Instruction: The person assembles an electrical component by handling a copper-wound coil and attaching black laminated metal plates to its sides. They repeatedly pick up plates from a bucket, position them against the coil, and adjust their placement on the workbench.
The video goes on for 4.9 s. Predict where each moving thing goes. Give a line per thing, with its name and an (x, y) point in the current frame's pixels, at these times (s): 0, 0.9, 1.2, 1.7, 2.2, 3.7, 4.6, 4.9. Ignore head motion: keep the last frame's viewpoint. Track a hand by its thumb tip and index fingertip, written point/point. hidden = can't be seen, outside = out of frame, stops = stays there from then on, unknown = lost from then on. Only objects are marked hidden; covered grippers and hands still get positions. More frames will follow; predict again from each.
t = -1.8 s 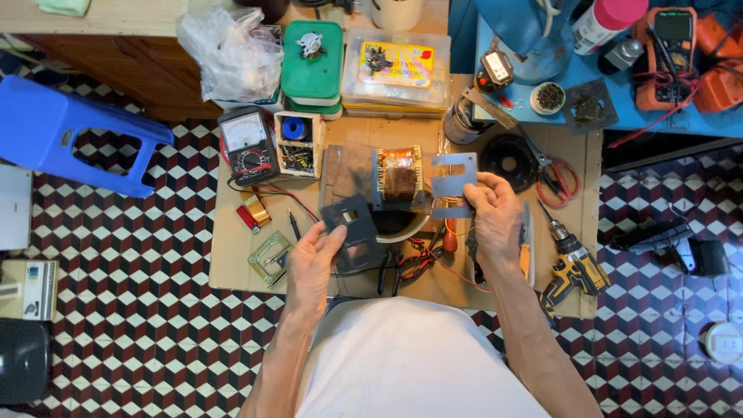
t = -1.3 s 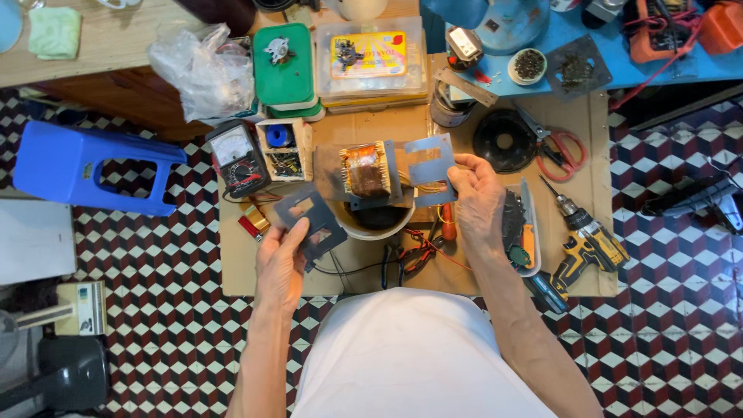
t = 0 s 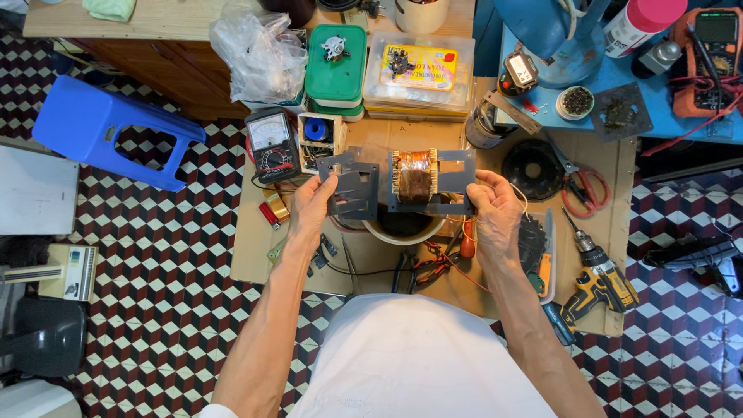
dark E-shaped metal plate: (351, 188) (348, 176) (369, 184) (381, 187) (386, 185) (366, 180) (350, 177) (353, 176)
left hand: (332, 176)/(339, 177) (334, 165)/(341, 170) (348, 180)/(352, 174) (362, 187)/(367, 175) (369, 185)/(372, 175) (360, 181)/(335, 164) (344, 174)/(344, 164) (357, 191)/(345, 164)
right hand: (473, 186)/(475, 172) (455, 188)/(459, 175) (452, 186)/(455, 176) (446, 186)/(447, 176) (448, 187)/(448, 177) (507, 216)/(514, 201) (530, 265)/(538, 266) (510, 257)/(542, 250)

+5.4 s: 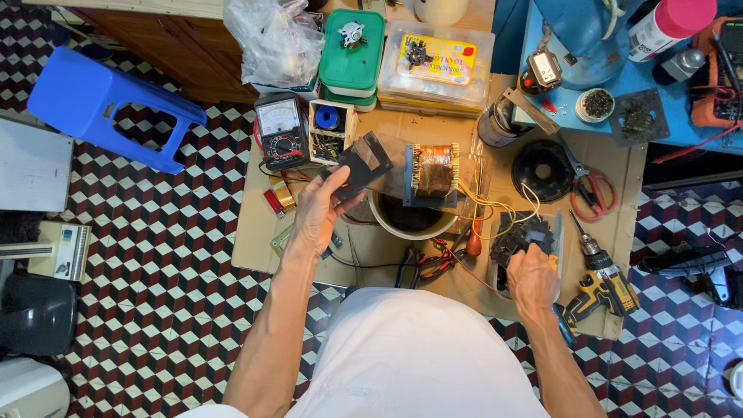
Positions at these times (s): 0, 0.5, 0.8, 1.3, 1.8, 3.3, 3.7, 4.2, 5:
dark E-shaped metal plate: (361, 166) (367, 176) (369, 185) (375, 182) (390, 185) (416, 178) hidden hidden hidden
dark E-shaped metal plate: (522, 242) (496, 183) (472, 170) (461, 175) hidden hidden hidden hidden hidden
left hand: (344, 171)/(348, 167) (360, 172)/(361, 167) (364, 185)/(362, 171) (367, 176)/(366, 168) (371, 181)/(371, 166) (398, 204)/(398, 178) (395, 207)/(394, 173) (420, 254)/(427, 241) (507, 281)/(503, 267)
right hand: (522, 253)/(531, 251) (519, 182)/(514, 174) (490, 165)/(483, 157) (476, 170)/(475, 164) (464, 178)/(463, 169) (451, 212)/(444, 180) (501, 220)/(507, 197) (513, 255)/(558, 253) (544, 270)/(536, 258)

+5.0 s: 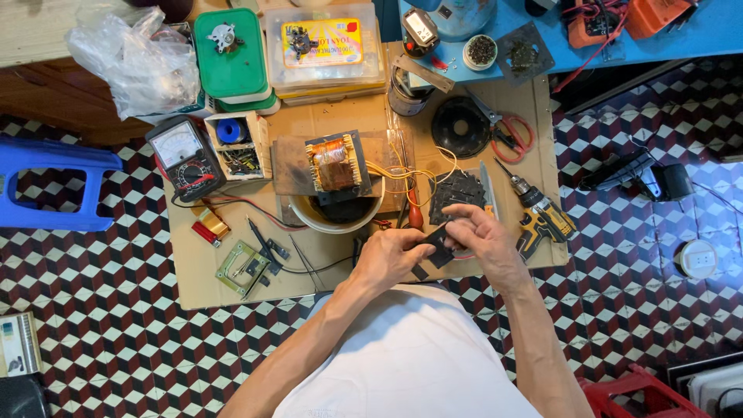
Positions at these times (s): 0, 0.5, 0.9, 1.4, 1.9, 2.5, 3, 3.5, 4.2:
dark E-shaped metal plate: (434, 248) (291, 222) (277, 200) (264, 196) (258, 199) (258, 196) (259, 193) (249, 200) (297, 168)
dark E-shaped metal plate: hidden hidden (461, 204) (467, 199) (474, 194) (479, 201) (399, 143) (354, 142) (351, 151)
left hand: (429, 250)/(425, 236) (274, 232)/(280, 222) (257, 208)/(263, 202) (246, 206)/(248, 200) (238, 210)/(240, 205) (240, 207)/(242, 203) (242, 203)/(241, 198) (234, 210)/(234, 204) (279, 176)/(279, 170)
right hand: (464, 227)/(456, 216) (458, 211)/(484, 207) (470, 217)/(475, 219) (495, 211)/(491, 211) (477, 212)/(493, 200) (485, 224)/(493, 210) (430, 154)/(429, 146) (382, 148)/(382, 142) (368, 165)/(363, 151)

